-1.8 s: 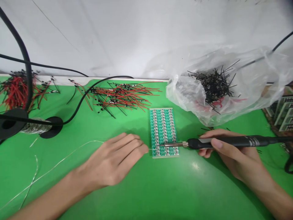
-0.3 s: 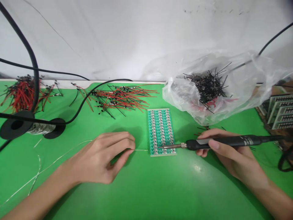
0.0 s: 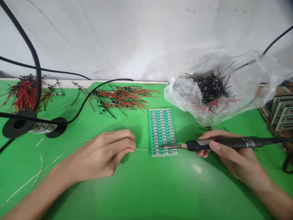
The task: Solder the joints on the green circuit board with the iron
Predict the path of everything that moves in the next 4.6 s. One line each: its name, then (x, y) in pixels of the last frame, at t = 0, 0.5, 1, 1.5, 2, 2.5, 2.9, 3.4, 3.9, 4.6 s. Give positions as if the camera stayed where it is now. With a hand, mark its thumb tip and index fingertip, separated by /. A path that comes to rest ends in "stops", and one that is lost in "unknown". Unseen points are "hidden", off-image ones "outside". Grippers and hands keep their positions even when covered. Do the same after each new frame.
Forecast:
thin silver solder wire: (87, 140) (92, 144) (94, 144) (94, 144) (95, 144) (95, 144) (95, 145) (95, 145) stops
left hand: (130, 150)/(136, 151) (136, 154)/(144, 151) (136, 154)/(145, 151) (138, 154)/(145, 150) (138, 153)/(147, 151) (135, 153)/(145, 150) (133, 154)/(146, 151) (135, 155)/(146, 151) (138, 157)/(146, 152) (141, 158)/(148, 153)

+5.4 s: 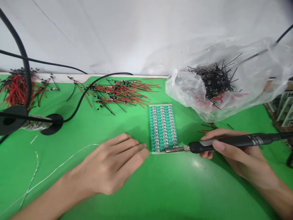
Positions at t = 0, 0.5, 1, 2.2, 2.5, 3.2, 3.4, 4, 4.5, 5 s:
black soldering iron: (217, 144) (217, 144) (216, 144) (217, 144) (217, 145) (221, 144) (219, 144) (223, 141) (244, 145) (237, 131)
green circuit board: (163, 128) (163, 128) (163, 128) (163, 128) (163, 128) (163, 128) (163, 128) (163, 128) (162, 130) (163, 150)
thin silver solder wire: (93, 145) (94, 145) (95, 147) (88, 137) (88, 137) (91, 140) (90, 140) (92, 140) (96, 140) (97, 147)
left hand: (139, 161)/(147, 155) (139, 162)/(148, 156) (141, 165)/(148, 157) (135, 141)/(137, 139) (135, 141)/(137, 139) (140, 144)/(143, 141) (140, 144)/(143, 141) (140, 144)/(144, 143) (131, 146)/(146, 148) (135, 159)/(148, 163)
right hand: (212, 142)/(204, 139) (211, 143)/(203, 139) (210, 143)/(203, 140) (211, 143)/(203, 140) (211, 143)/(202, 141) (213, 142)/(204, 140) (212, 142)/(204, 140) (216, 139)/(207, 139) (241, 140)/(227, 139) (233, 125)/(224, 129)

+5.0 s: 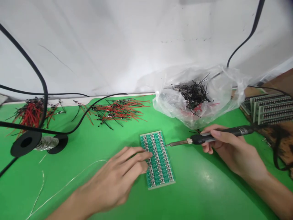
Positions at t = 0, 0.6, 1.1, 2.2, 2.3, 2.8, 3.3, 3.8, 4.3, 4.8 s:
black soldering iron: (213, 136) (204, 142) (199, 137) (196, 136) (196, 135) (196, 136) (195, 136) (195, 135) (196, 137) (196, 138)
thin silver solder wire: (98, 161) (90, 151) (92, 142) (95, 144) (95, 144) (95, 145) (95, 146) (95, 144) (93, 150) (92, 152)
left hand: (132, 169)/(144, 172) (130, 147)/(134, 143) (133, 136)/(136, 136) (137, 142)/(140, 138) (138, 142)/(140, 139) (139, 142)/(141, 138) (139, 142)/(141, 139) (131, 143)/(137, 140) (135, 146)/(138, 143) (136, 146)/(139, 142)
right hand: (210, 131)/(204, 135) (202, 140)/(195, 137) (193, 134)/(187, 132) (191, 134)/(185, 132) (191, 134)/(185, 132) (190, 134)/(185, 133) (190, 134)/(185, 133) (191, 133)/(185, 133) (193, 133)/(187, 132) (193, 136)/(187, 133)

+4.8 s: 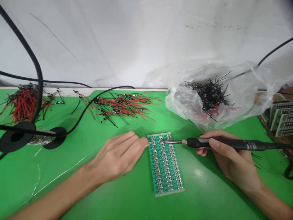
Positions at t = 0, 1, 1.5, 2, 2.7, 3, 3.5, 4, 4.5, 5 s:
thin silver solder wire: (94, 152) (93, 155) (92, 156) (94, 155) (94, 156) (94, 156) (94, 157) (93, 156) (90, 155) (67, 176)
left hand: (143, 147)/(146, 143) (145, 146)/(148, 143) (145, 151)/(149, 148) (145, 150)/(149, 148) (146, 150)/(150, 146) (148, 150)/(151, 146) (146, 149)/(151, 145) (145, 147)/(151, 143) (142, 142)/(143, 139) (142, 150)/(146, 147)

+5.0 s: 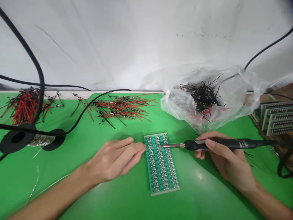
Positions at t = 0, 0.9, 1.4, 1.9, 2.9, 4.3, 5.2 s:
thin silver solder wire: (66, 175) (64, 179) (63, 180) (63, 181) (61, 182) (63, 184) hidden
left hand: (139, 150)/(142, 147) (142, 153)/(145, 148) (143, 153)/(145, 148) (142, 154)/(147, 149) (142, 153)/(146, 147) (144, 157)/(148, 151) (142, 161)/(150, 152)

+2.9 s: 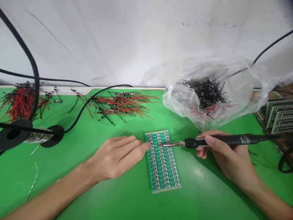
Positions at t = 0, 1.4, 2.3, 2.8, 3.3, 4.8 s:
black soldering iron: (210, 142) (212, 144) (212, 144) (212, 145) (212, 145) (229, 144)
left hand: (143, 150)/(147, 145) (144, 154)/(149, 148) (143, 158)/(151, 149) (145, 159)/(152, 151) (137, 156)/(149, 147) unknown
right hand: (204, 138)/(199, 138) (207, 141)/(201, 140) (207, 141)/(201, 141) (206, 140)/(201, 140) (206, 140)/(201, 140) (221, 139)/(215, 142)

